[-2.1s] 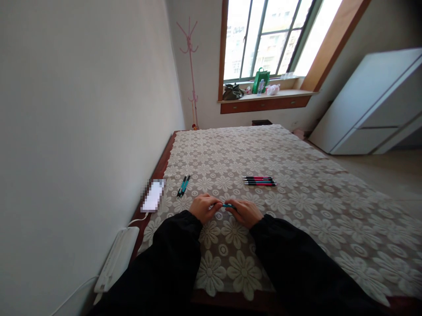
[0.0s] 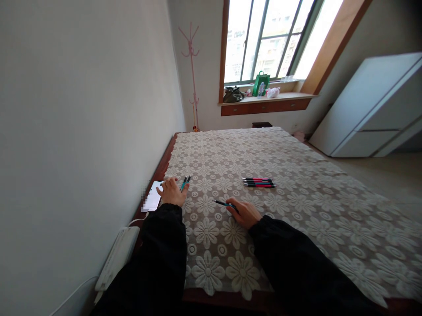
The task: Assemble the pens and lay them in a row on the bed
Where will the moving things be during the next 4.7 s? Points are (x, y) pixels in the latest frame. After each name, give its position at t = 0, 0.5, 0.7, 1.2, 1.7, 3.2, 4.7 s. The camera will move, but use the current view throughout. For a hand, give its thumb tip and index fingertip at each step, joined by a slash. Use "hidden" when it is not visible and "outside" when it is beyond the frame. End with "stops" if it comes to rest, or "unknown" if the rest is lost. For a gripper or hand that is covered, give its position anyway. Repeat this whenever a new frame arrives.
left hand: (186, 184)/(176, 180) (216, 201)/(215, 200) (221, 209)/(220, 205) (221, 206)/(218, 208) (220, 207)/(220, 200) (218, 202)/(218, 206) (217, 204)/(217, 210)

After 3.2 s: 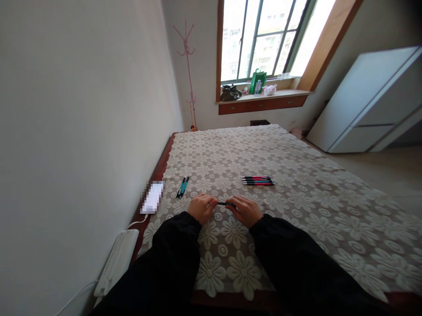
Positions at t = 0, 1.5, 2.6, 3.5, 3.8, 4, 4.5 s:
teal and black pen: (224, 204) (225, 202) (225, 198) (258, 185) stops
left hand: (218, 202)/(218, 205) (217, 203)/(216, 210) (212, 198)/(213, 204) (212, 201)/(213, 199) (212, 201)/(213, 199) (211, 199)/(212, 198) (187, 192)/(185, 186)
right hand: (227, 206)/(226, 205) (228, 205)/(229, 205) (234, 199)/(233, 201) (272, 187)/(270, 185) (272, 186)/(272, 184) (271, 186)/(270, 185) (270, 186)/(268, 186)

